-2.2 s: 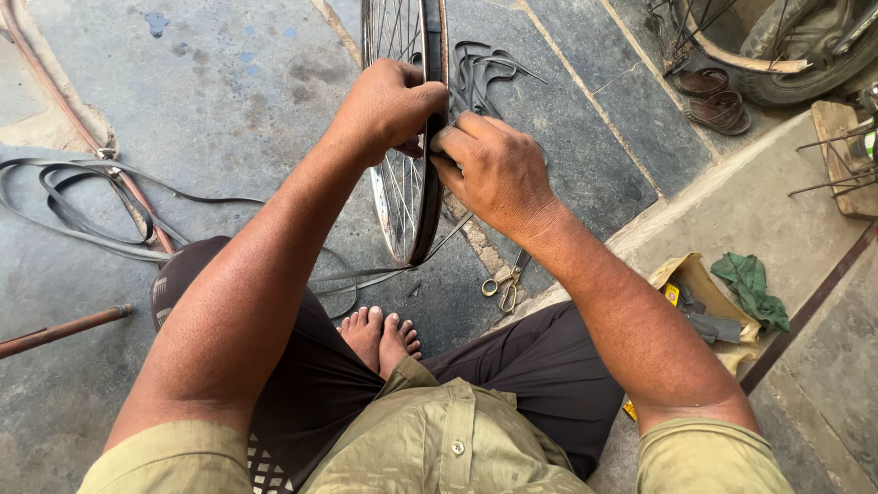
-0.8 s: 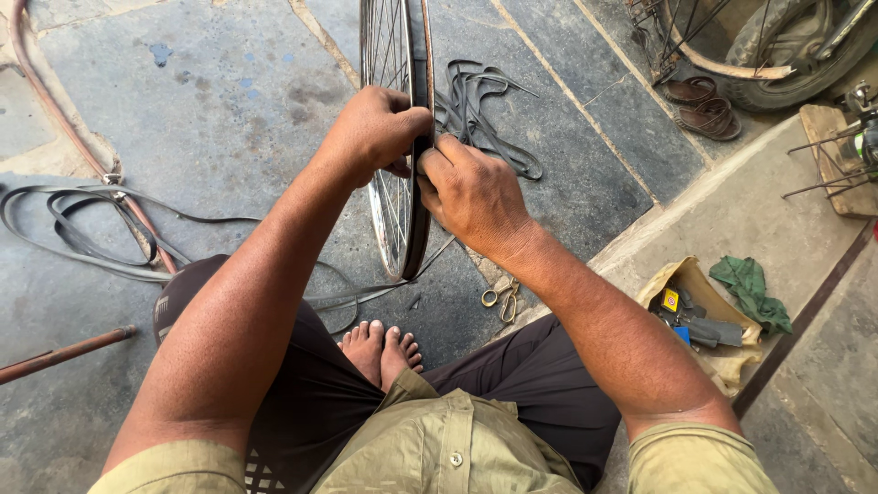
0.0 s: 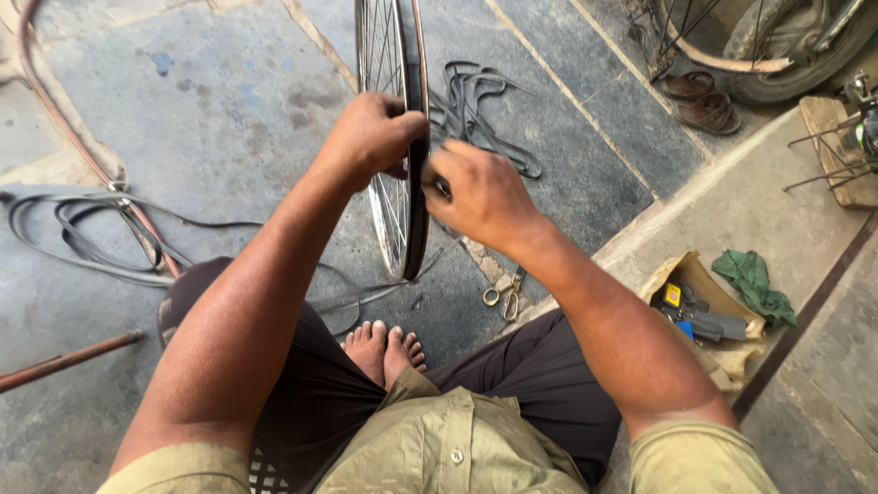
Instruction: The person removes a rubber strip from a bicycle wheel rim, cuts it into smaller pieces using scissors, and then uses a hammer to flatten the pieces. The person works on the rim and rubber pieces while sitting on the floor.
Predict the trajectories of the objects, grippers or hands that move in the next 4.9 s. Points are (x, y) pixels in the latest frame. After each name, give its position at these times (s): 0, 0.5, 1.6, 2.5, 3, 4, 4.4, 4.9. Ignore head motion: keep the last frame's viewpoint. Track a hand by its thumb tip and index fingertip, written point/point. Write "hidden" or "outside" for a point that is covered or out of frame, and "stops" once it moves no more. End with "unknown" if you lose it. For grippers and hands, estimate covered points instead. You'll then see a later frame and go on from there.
spoked metal bicycle wheel: (392, 121) (358, 108) (358, 124) (346, 122) stops
long grey rubber strip: (384, 288) (457, 283) (478, 287) (467, 284) (459, 289) (422, 269) stops
brass-handled scissors: (506, 291) (506, 291) (506, 291) (506, 291) (506, 291) (524, 273) (507, 229) (480, 269)
left hand: (420, 123)/(418, 138) (329, 72)/(340, 74) (404, 182)/(405, 178) (493, 257)/(490, 258) (484, 247)/(480, 250) (442, 217)/(441, 221) (436, 205)/(436, 209) (457, 220)/(457, 222)
right hand: (426, 190)/(439, 182) (559, 230)/(556, 227) (509, 250)/(508, 252) (500, 256)/(498, 258) (499, 250)/(498, 247) (492, 283)/(500, 288) (481, 246)/(488, 239) (457, 298)/(457, 305)

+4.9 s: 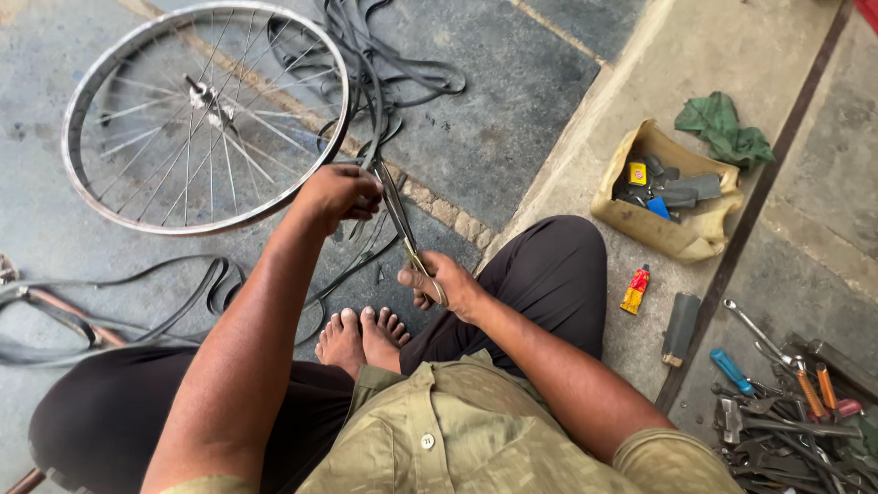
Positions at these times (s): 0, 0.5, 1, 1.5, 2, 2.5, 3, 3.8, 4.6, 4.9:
spoked metal bicycle wheel: (207, 115) (207, 115) (207, 115) (207, 115) (207, 115) (207, 115) (203, 125) (262, 150) (351, 201) (342, 198)
long grey rubber strip: (359, 250) (360, 250) (365, 253) (377, 242) (377, 242) (381, 235) (371, 251) (415, 255) (356, 255) (346, 135)
brass-handled scissors: (410, 240) (414, 241) (424, 245) (458, 205) (475, 223) stops
cut length of grey rubber strip: hidden hidden (372, 155) (382, 132) (362, 128) stops
left hand: (376, 186)/(377, 188) (398, 205)/(395, 209) (388, 209)/(383, 213) (374, 72)/(373, 80) (365, 256)/(365, 255) (348, 213)/(347, 200) (285, 195)/(289, 188) (145, 151)/(126, 164) (365, 203)/(308, 176) (332, 121)/(340, 126)
right hand: (399, 276)/(407, 279) (398, 276)/(418, 278) (410, 271)/(428, 274) (432, 221)/(453, 231) (442, 219)/(444, 212) (408, 231)/(405, 224) (427, 195)/(412, 181) (512, 165)/(508, 156) (409, 96)/(415, 79) (394, 103)/(403, 83)

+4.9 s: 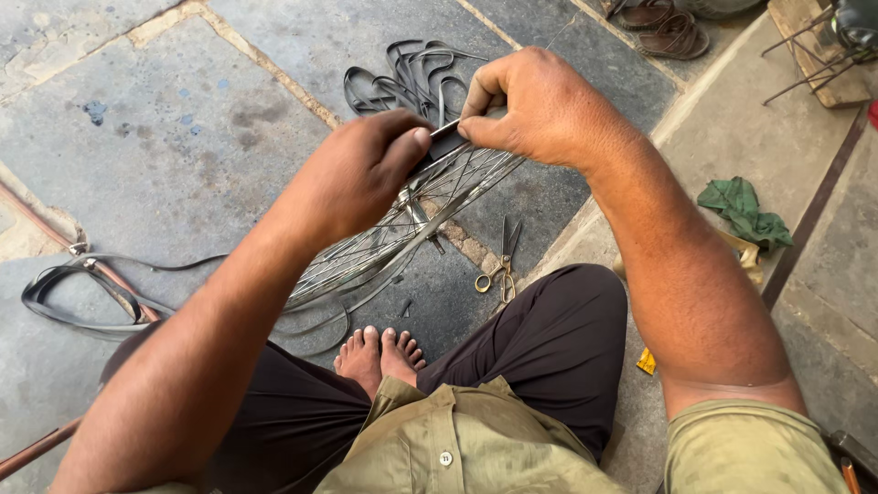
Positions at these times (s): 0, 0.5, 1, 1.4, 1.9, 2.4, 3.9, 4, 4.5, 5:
spoked metal bicycle wheel: (405, 209) (409, 208) (400, 195) (419, 211) (400, 211) (400, 204) (232, 115) (244, 116) (313, 140) (335, 144)
long grey rubber strip: (446, 143) (473, 121) (563, 220) (520, 99) (473, 106) (444, 82) (242, 313) (264, 295) (344, 246) (366, 218)
left hand: (428, 135)/(426, 144) (431, 141)/(442, 142) (400, 112)/(412, 118) (431, 156)/(442, 164) (389, 158)/(395, 174) (270, 209)/(290, 223) (59, 97)/(87, 91) (112, 82)/(121, 98) (270, 100)/(278, 93) (330, 112)/(321, 115)
right hand: (469, 133)/(477, 120) (493, 129)/(482, 86) (637, 158)/(627, 141) (609, 23)/(607, 16) (548, 76)/(550, 77) (593, 58)/(583, 52) (353, 274)/(343, 277) (355, 282)/(347, 285) (364, 283)/(355, 291) (383, 240)/(385, 247)

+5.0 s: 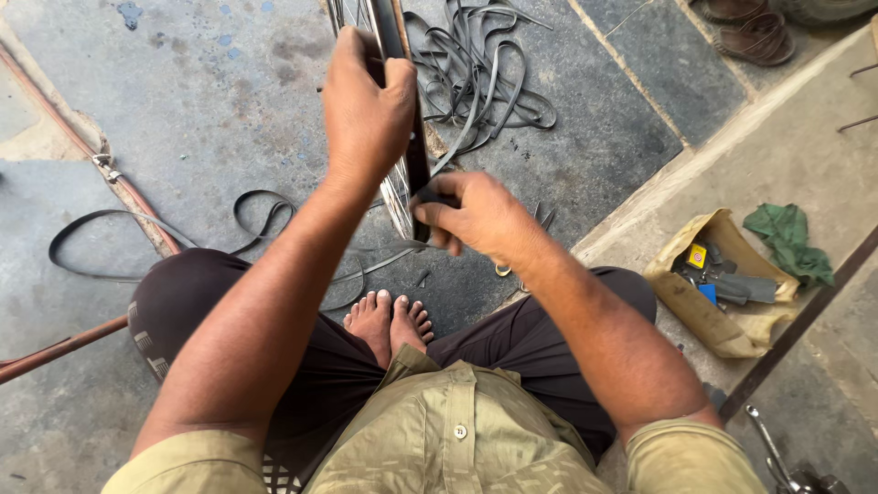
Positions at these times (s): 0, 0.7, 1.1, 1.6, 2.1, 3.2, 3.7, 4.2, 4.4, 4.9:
spoked metal bicycle wheel: (388, 96) (378, 105) (370, 102) (367, 102) (367, 101) (308, 81) (257, 66) (284, 90) (272, 76) (285, 75)
long grey rubber strip: (416, 185) (417, 213) (417, 207) (416, 202) (414, 207) (438, 242) (519, 274) (457, 274) (464, 273) (468, 269)
left hand: (394, 58)/(383, 60) (410, 84)/(398, 82) (406, 81)/(395, 79) (405, 75)/(393, 73) (404, 76)/(395, 71) outside/(248, 11) outside/(229, 8) (366, 165)/(358, 158) (326, 163)/(330, 158) (486, 224)/(482, 229)
right hand: (423, 210)/(422, 216) (420, 169)/(429, 153) (416, 155)/(424, 125) (416, 169)/(416, 154) (414, 161)/(417, 150) (541, 179)/(544, 176) (745, 211)/(746, 213) (507, 227)/(506, 230) (505, 228)/(504, 233) (493, 229)/(492, 235)

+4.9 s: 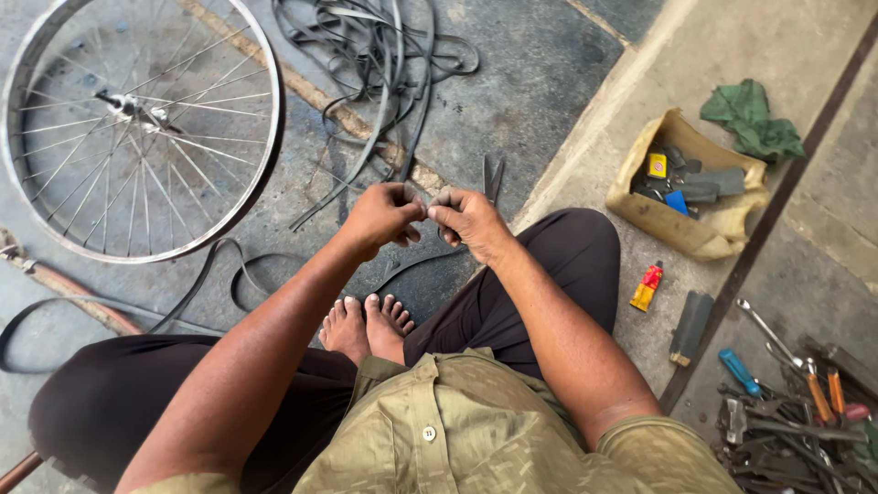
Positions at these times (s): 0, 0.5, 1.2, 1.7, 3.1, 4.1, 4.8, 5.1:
long grey rubber strip: (418, 258) (421, 258) (365, 241) (365, 243) (358, 250) (372, 246) (371, 243) (382, 243)
brass-handled scissors: (487, 199) (487, 199) (485, 203) (488, 196) (399, 228) (473, 185) (477, 215) (477, 215)
cut length of grey rubber strip: hidden hidden hidden hidden hidden (397, 157) (378, 162) (403, 142)
left hand: (423, 206)/(422, 211) (415, 211)/(405, 218) (355, 175)/(342, 189) (352, 182)/(346, 192) (376, 183)/(374, 187) (333, 153)/(314, 152) (320, 163)/(304, 166) (312, 110)/(308, 105)
right hand: (431, 209)/(432, 214) (423, 215)/(424, 214) (471, 214)/(482, 208) (490, 207)/(500, 209) (385, 262)/(399, 262) (450, 204)/(471, 212) (401, 210)/(396, 200) (426, 204)/(424, 206)

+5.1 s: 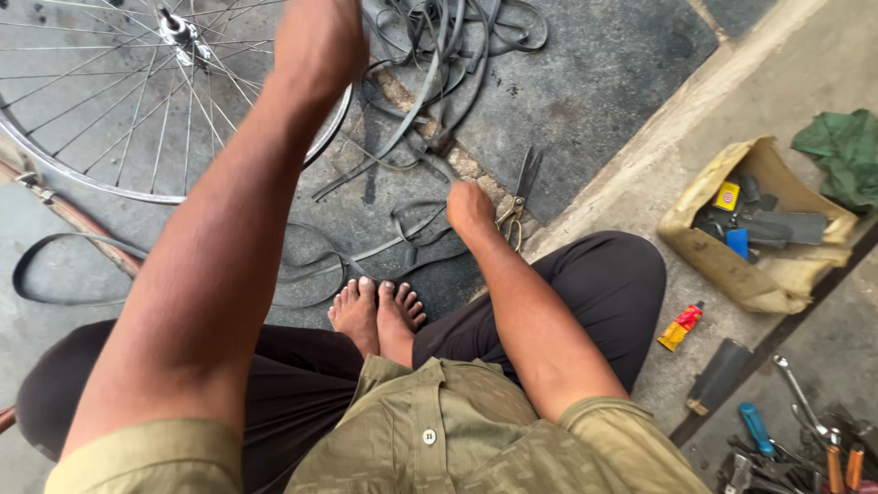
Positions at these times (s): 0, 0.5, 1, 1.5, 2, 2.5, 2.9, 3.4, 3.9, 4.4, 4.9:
spoked metal bicycle wheel: (171, 48) (171, 48) (171, 48) (171, 48) (160, 56) (138, 88) (222, 163) (366, 173) (382, 243) stops
long grey rubber strip: (405, 236) (377, 326) (381, 274) (415, 277) (415, 267) (411, 283) (414, 325) outside hidden hidden hidden
cut length of grey rubber strip: (446, 130) (435, 108) (435, 108) (435, 108) (435, 108) (435, 108) (435, 108) hidden hidden hidden hidden
left hand: (350, 79)/(347, 72) (481, 212)/(470, 155) (493, 284)/(478, 276) (233, 167)/(247, 192) (160, 169)/(137, 187) (46, 126)/outside (82, 201)/(20, 171) (331, 182)/(288, 133) (429, 304)/(412, 218) (405, 213)/(450, 179) (421, 231)/(449, 194)
right hand: (458, 192)/(456, 193) (500, 183)/(506, 177) (539, 187)/(553, 149) (524, 179)/(528, 156) (509, 199)/(507, 187) (519, 187)/(515, 189) (523, 199)/(517, 191) (552, 188)/(556, 174) (499, 133)/(514, 121) (482, 164)/(505, 145) (472, 173)/(502, 146)

